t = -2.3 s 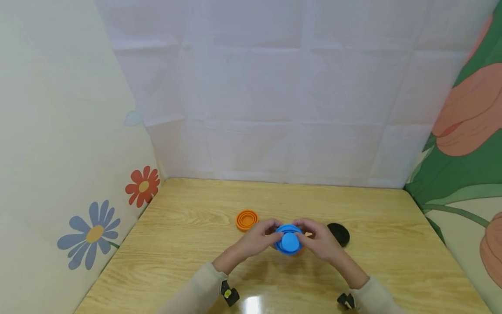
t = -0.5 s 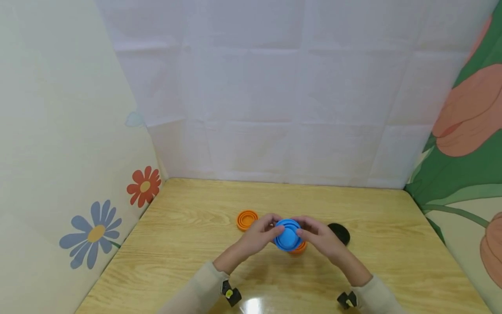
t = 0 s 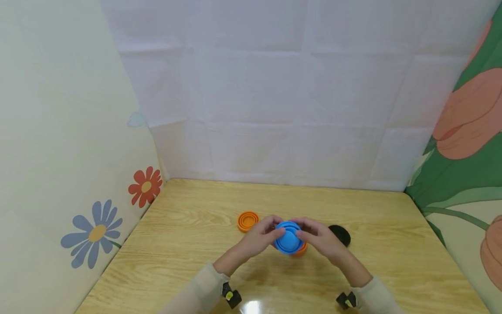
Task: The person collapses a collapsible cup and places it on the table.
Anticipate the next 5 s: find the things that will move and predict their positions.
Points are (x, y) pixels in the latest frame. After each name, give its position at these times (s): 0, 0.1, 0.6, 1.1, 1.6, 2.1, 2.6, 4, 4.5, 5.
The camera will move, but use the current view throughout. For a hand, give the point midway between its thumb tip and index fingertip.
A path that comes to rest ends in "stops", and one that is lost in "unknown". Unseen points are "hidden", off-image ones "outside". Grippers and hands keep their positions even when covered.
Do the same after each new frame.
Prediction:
blue collapsible cup: (289, 237) (290, 239) (288, 234) (292, 237) (291, 236) (292, 240) (290, 240) (287, 234) (286, 227) (291, 231)

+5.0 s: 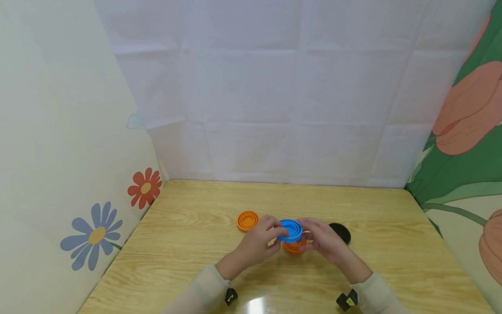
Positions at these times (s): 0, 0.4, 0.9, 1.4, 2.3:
blue collapsible cup: (289, 230) (291, 232) (293, 229) (292, 217) (290, 208)
left hand: (268, 236) (271, 239) (269, 234) (265, 210) (266, 203)
right hand: (279, 220) (280, 220) (282, 220) (282, 209) (280, 201)

